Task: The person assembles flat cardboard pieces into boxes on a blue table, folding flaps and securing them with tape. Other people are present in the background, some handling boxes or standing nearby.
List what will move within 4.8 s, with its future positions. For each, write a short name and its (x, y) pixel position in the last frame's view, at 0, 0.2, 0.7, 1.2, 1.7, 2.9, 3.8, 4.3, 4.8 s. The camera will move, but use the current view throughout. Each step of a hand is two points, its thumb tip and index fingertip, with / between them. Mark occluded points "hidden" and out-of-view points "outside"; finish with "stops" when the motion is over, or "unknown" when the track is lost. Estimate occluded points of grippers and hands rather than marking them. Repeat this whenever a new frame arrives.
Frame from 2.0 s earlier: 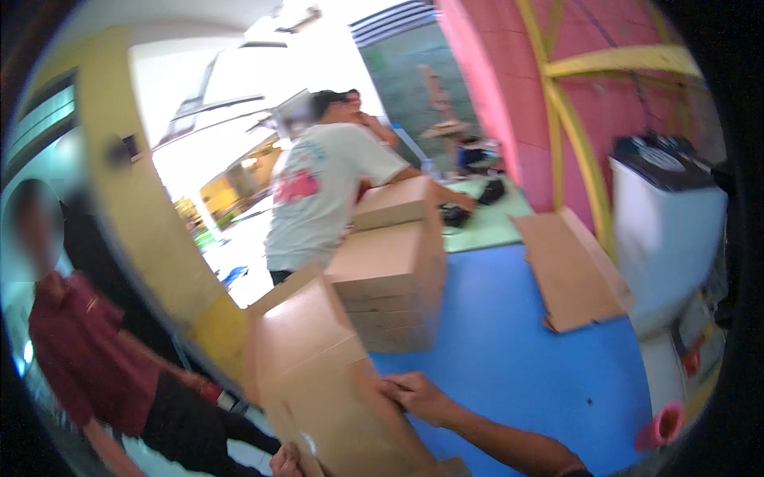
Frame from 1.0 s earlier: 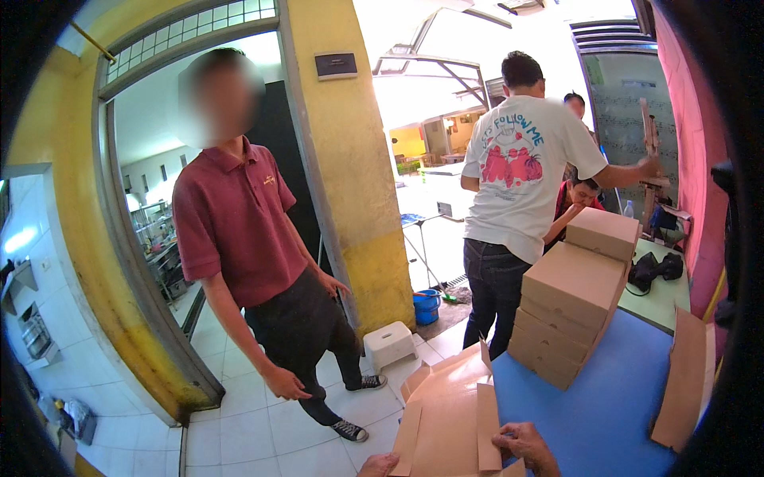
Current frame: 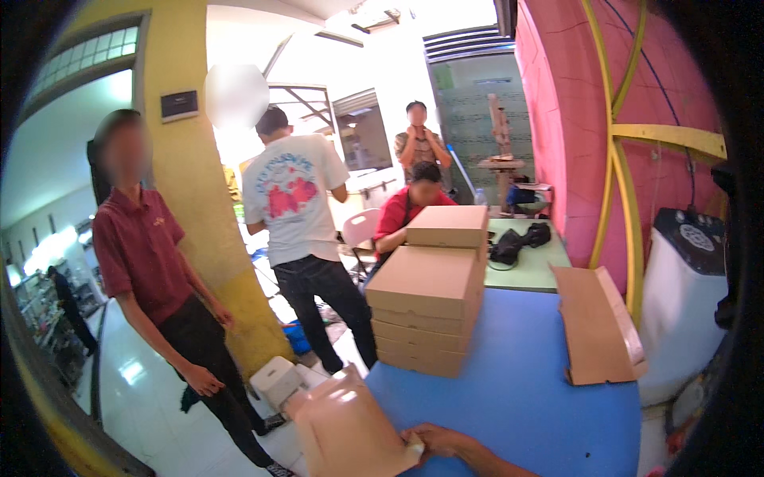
unfolded brown cardboard box: (346, 429) (347, 435) (351, 428) (362, 433) (370, 441) (281, 426) (273, 443) (222, 341) (358, 426)
left hand: (315, 475)/outside (316, 471)/outside outside outside (359, 433)/(360, 372) (226, 393)/(227, 388) (220, 421)/(218, 423) (112, 287)/(111, 289) (233, 422)/(242, 424)
right hand: (402, 437)/(396, 446) (402, 440)/(400, 450) (415, 440)/(416, 442) (406, 441)/(406, 434) (387, 450)/(386, 437) (298, 407)/(278, 360) (324, 449)/(327, 439) (448, 410)/(456, 375) outside/(468, 451)

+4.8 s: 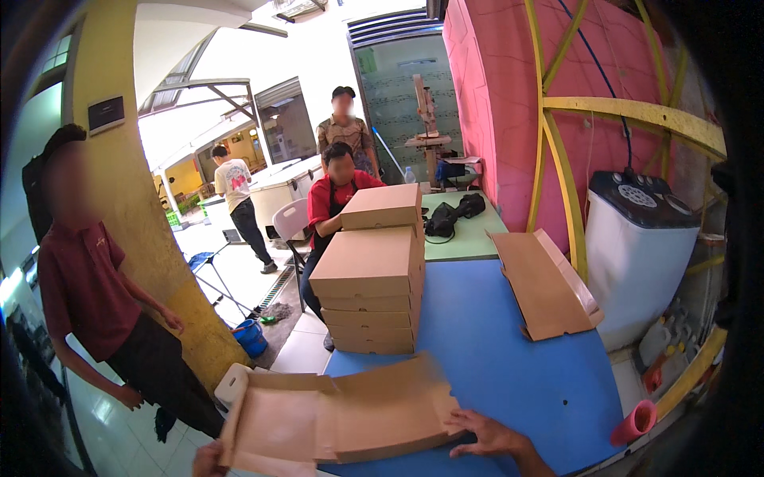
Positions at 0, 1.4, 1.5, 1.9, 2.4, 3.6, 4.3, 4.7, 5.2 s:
unfolded brown cardboard box: (334, 417) (377, 423) (382, 423) (383, 421) (382, 419) (382, 422) (384, 426) (390, 438) (484, 340)
left hand: (214, 441)/(223, 442) (489, 438)/(491, 435) (496, 433)/(497, 433) (513, 427)/(508, 428) (508, 424)/(503, 421) (507, 430)/(507, 425) (501, 446)/(502, 435) outside outside
right hand: (450, 453)/(447, 419) (504, 436)/(507, 415) (506, 438)/(514, 420) (498, 434)/(508, 429) (513, 429)/(515, 427) (507, 430)/(516, 421) (512, 420)/(530, 395) (481, 406)/(479, 396) (562, 392)/(564, 396)

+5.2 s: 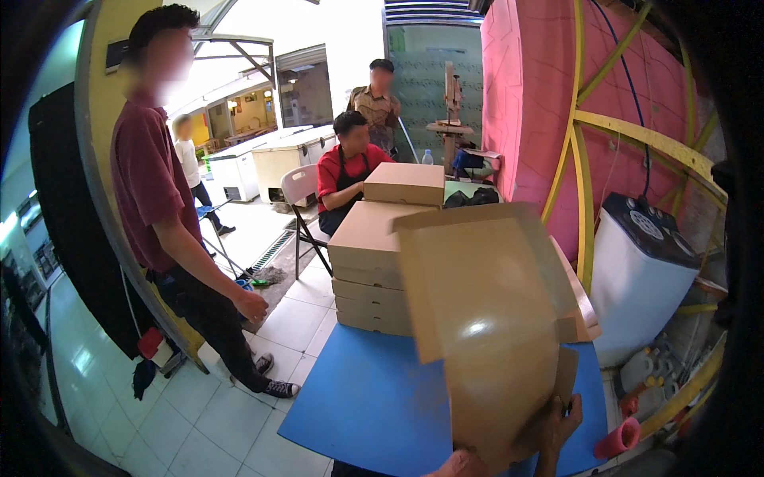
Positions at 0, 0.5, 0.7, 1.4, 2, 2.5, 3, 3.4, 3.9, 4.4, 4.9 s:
unfolded brown cardboard box: (492, 334) (485, 367) (481, 368) (476, 360) (474, 358) (474, 358) (472, 360) (467, 360) (437, 384) (398, 386) (395, 400)
left hand: outside (497, 476)/(497, 465) (498, 475)/(499, 470) (484, 461)/(475, 461) (480, 449)/(475, 448) (485, 452)/(475, 450) (481, 456)/(472, 451) (480, 453)/(474, 443) (372, 475)/(375, 472) (395, 446)/(404, 433) (382, 456)/(387, 454)
right hand: (558, 397)/(559, 401) (522, 427)/(527, 421) (508, 439)/(515, 424) (492, 451)/(499, 436) (491, 449)/(499, 436) (487, 446)/(495, 439) (486, 451)/(494, 436) (475, 453)/(487, 436) (532, 425)/(553, 397) (505, 444)/(502, 430) (507, 468)/(500, 455)

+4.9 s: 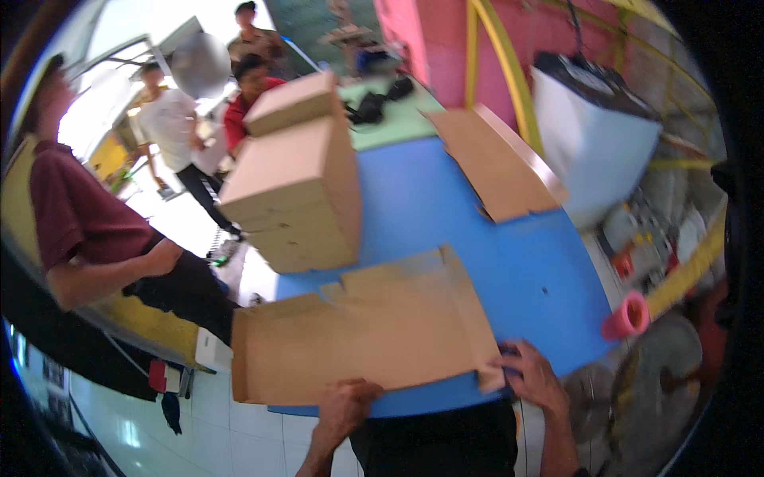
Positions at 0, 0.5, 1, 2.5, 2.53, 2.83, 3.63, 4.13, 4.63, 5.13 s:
unfolded brown cardboard box: (361, 334) (377, 332) (371, 328) (370, 327) (371, 326) (367, 322) (363, 324) (373, 353) (430, 228) (446, 261)
left hand: (374, 396)/(378, 392) (371, 394)/(376, 390) (392, 394)/(398, 388) (499, 342)/(495, 333) (499, 341)/(496, 331) (500, 328)/(494, 325) (498, 334)/(491, 335) (500, 401)/(496, 398) (486, 410)/(481, 394) (505, 382)/(502, 369)
right hand: (509, 373)/(495, 361) (499, 380)/(496, 362) (501, 355)/(497, 335) (506, 344)/(512, 337) (506, 344)/(512, 337) (501, 340)/(510, 329) (510, 327)/(523, 307) (475, 293)/(466, 270) (571, 286)/(571, 293) (514, 335)/(522, 326)

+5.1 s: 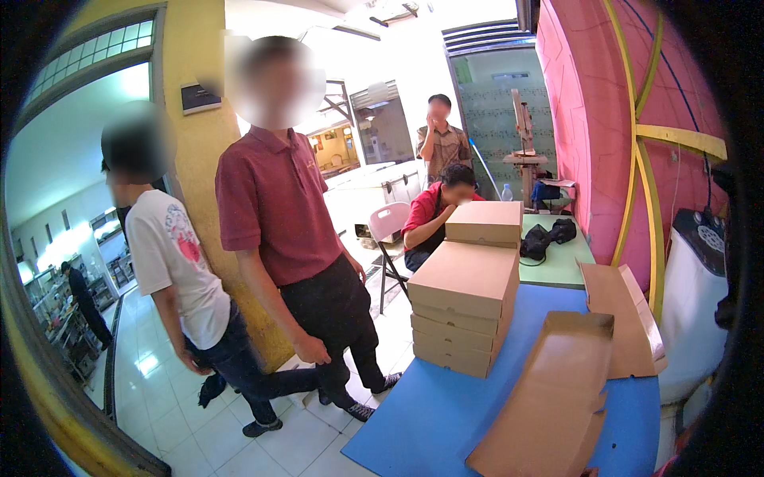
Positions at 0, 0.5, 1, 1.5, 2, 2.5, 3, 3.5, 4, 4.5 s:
unfolded brown cardboard box: (552, 399) (543, 398) (538, 400) (535, 399) (529, 397) (534, 394) (532, 398) (528, 404) (528, 427) (520, 430)
left hand: outside outside outside outside outside outside outside outside (493, 438)/(485, 405) (471, 428)/(461, 418)
right hand: outside/(579, 473) outside outside outside outside outside/(547, 474) outside/(547, 473) outside/(548, 467) (555, 453)/(566, 442) (572, 439)/(577, 434)

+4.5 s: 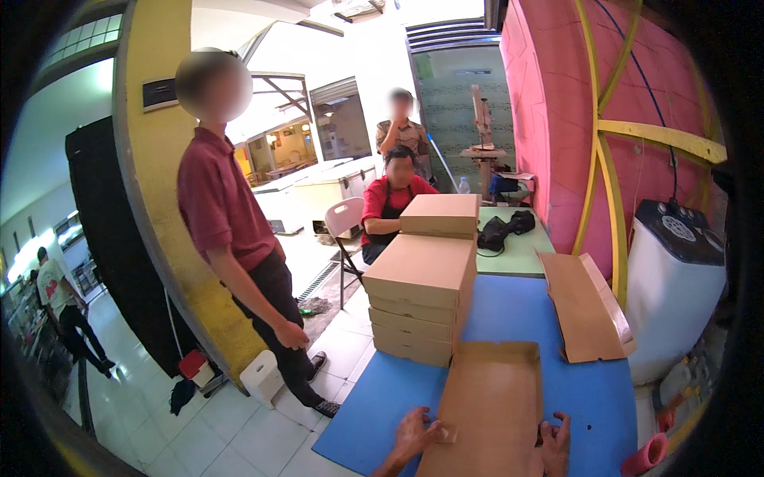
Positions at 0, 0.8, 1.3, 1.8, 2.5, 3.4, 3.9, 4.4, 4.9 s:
unfolded brown cardboard box: (489, 417) (511, 412) (521, 438) (523, 426) stops
stack of closed cardboard boxes: (419, 298) (419, 298) (419, 298) (415, 299) (422, 291) (448, 291) (433, 286) (411, 289) (405, 288)
left hand: (439, 418)/(429, 409) (473, 419)/(466, 422) (441, 382)/(405, 363) (396, 349)/(369, 323) (392, 346)/(386, 335) (371, 334)/(372, 332) (377, 337)/(378, 333) (382, 314)/(367, 303) (392, 316)/(377, 305)
right hand: (545, 423)/(550, 419) (561, 423)/(560, 417) (575, 430)/(588, 419) (471, 356)/(491, 333) (458, 350)/(465, 331) (449, 346)/(453, 338) (456, 345)/(457, 341) (460, 297)/(487, 267) (456, 288)/(480, 260)

